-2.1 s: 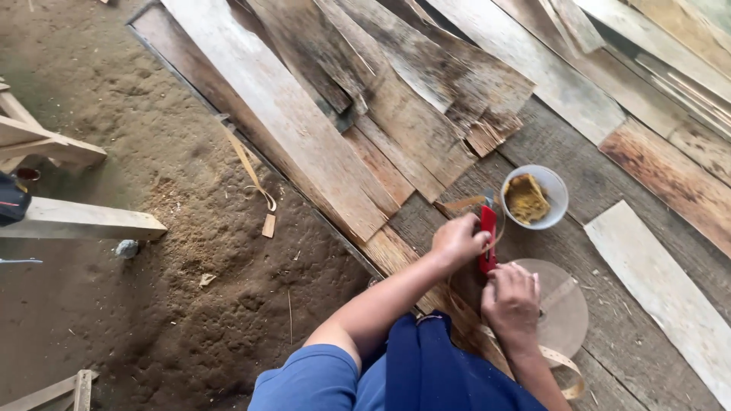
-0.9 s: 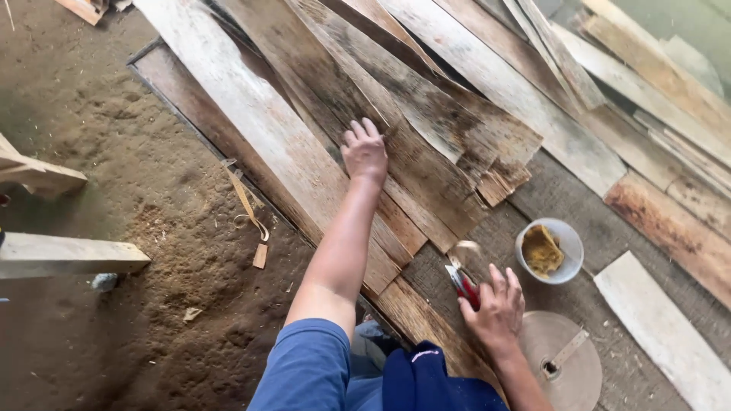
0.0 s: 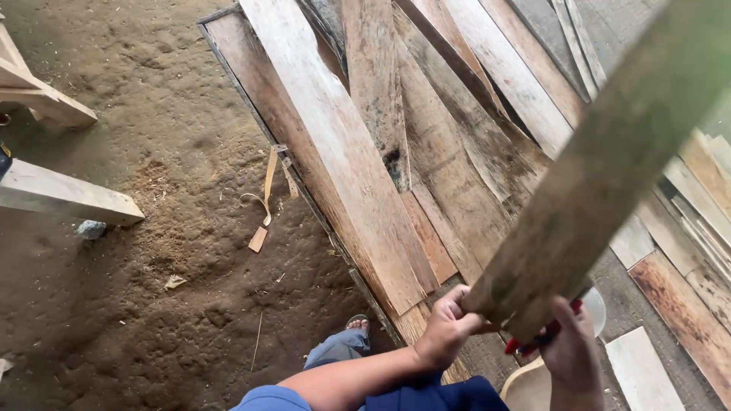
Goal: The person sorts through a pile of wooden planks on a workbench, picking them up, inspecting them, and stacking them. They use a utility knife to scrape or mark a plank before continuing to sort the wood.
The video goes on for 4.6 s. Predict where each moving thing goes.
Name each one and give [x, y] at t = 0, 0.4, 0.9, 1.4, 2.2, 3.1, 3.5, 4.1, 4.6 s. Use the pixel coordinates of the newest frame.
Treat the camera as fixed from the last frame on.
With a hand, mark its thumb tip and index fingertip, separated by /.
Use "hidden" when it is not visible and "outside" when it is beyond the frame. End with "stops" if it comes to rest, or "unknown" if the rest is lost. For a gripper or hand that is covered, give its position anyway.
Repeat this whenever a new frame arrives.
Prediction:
red utility knife: [545, 329] [570, 331] [578, 358] outside outside outside outside outside outside
dark-stained split veneer plank: [605, 160] [580, 198] [608, 221] [602, 288] outside outside outside outside outside
pale speckled veneer plank: [375, 80] [375, 80] [456, 56] [673, 164] outside outside outside outside outside
left hand: [487, 317]/[484, 302] [414, 161]/[395, 105] [470, 150]/[455, 114] [523, 371]/[525, 324] outside outside outside outside outside
right hand: [551, 297]/[549, 278] [531, 328]/[536, 313] [546, 351]/[550, 331] [569, 410]/[590, 388] outside outside outside outside outside

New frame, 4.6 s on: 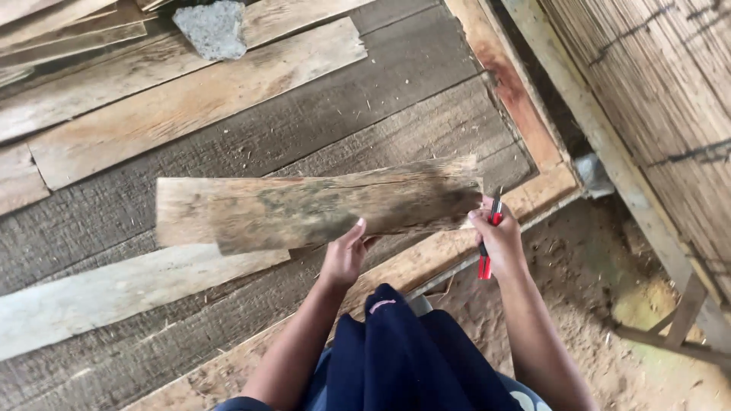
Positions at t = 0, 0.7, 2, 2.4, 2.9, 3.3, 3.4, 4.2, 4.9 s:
red utility knife: [489, 234] [477, 150] [502, 136] [558, 188] [707, 195] [717, 156] [711, 129] outside outside
dark-stained split veneer plank: [346, 205] [383, 176] [389, 144] [374, 174] [379, 174] [390, 171] [385, 174] [467, 52] [460, 2]
pale speckled veneer plank: [200, 205] [279, 174] [376, 170] stops
left hand: [361, 232]/[367, 224] [406, 192]/[419, 204] [332, 159]/[331, 174] [365, 200]/[353, 205] [402, 188]/[375, 205] [410, 188]/[386, 201] [399, 186]/[388, 198] [485, 78]/[477, 86] [412, 39]/[387, 44]
right hand: [472, 214]/[483, 201] [464, 167]/[460, 141] [480, 135]/[481, 110] [544, 192]/[533, 173] [693, 198]/[676, 188] [699, 161]/[687, 151] [694, 135]/[678, 127] outside outside

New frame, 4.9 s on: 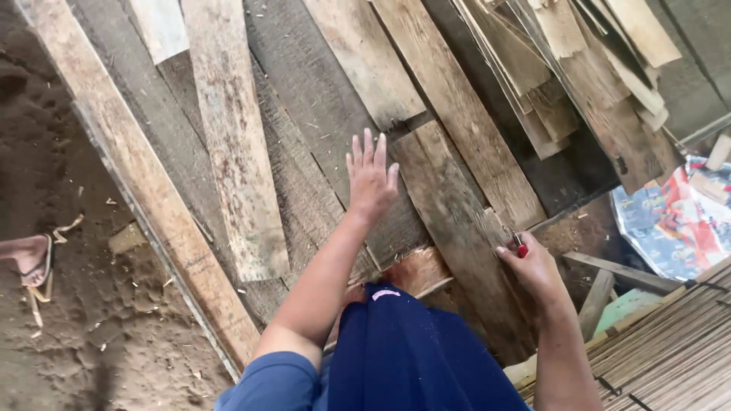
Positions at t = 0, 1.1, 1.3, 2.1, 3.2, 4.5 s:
red utility knife: [520, 245] [523, 221] [522, 224] [470, 263] [470, 228] [470, 235]
dark-stained split veneer plank: [466, 234] [460, 199] stops
left hand: [398, 168]/[383, 135] [412, 150]/[401, 117] [413, 151]/[409, 122] [469, 203]/[484, 180] stops
right hand: [498, 250]/[505, 245] [501, 223]/[508, 232] [501, 225]/[509, 234] [470, 242]/[456, 249] [479, 204]/[478, 214] [480, 207]/[479, 218]

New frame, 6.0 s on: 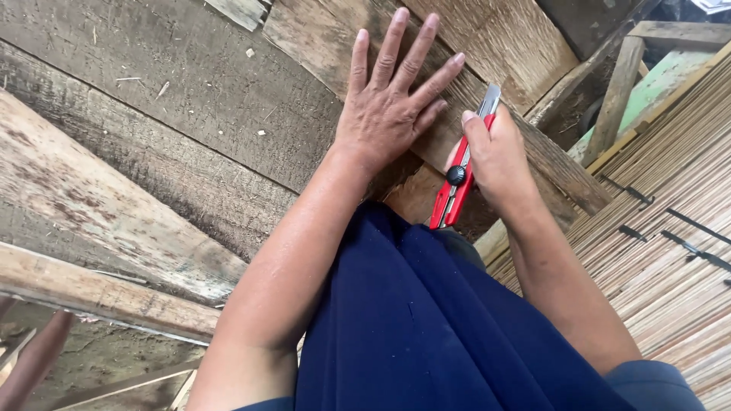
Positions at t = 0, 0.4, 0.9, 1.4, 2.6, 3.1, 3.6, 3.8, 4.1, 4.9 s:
red utility knife: [464, 162] [462, 169] [418, 224] [462, 164] [429, 213] [578, 213] [587, 237] [635, 264] [661, 297] [608, 221]
dark-stained split veneer plank: [434, 105] [432, 104] [440, 114] [434, 107] [433, 112] [443, 119] [451, 123] [466, 137] [473, 142] [442, 117]
left hand: [449, 103]/[466, 54] [447, 100]/[466, 52] [448, 99]/[468, 51] [447, 102]/[465, 54] [444, 100]/[462, 48] [446, 101]/[463, 50] [453, 117]/[473, 77] [455, 118]/[473, 76] stops
right hand: [469, 113]/[470, 129] [457, 119]/[463, 136] [412, 181]/[419, 191] [468, 114]/[472, 130] [420, 166]/[424, 180] [544, 182]/[558, 184] [590, 209]/[595, 212] [619, 229]/[636, 245] [606, 244]/[635, 290] [595, 202]/[601, 197]

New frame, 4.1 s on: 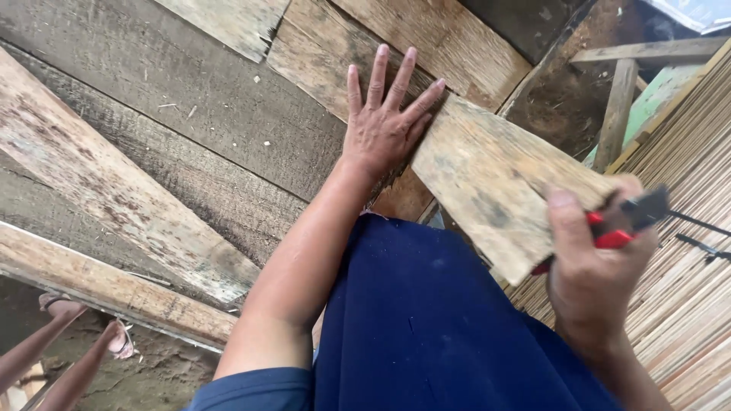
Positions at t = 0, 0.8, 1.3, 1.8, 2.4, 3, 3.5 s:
red utility knife: [605, 231] [597, 206] [573, 259] [485, 195] [448, 160] [439, 174] [451, 156]
dark-stained split veneer plank: [440, 126] [425, 121] [364, 89] [328, 79] [311, 76] stops
short veneer offcut: hidden [499, 187] [480, 223] [364, 96] stops
right hand: [553, 191]/[582, 227] [580, 189]/[586, 184] [549, 261]/[545, 255] [475, 160]/[475, 156] [445, 117]/[442, 130] [433, 127]/[436, 145] [441, 113]/[453, 109]

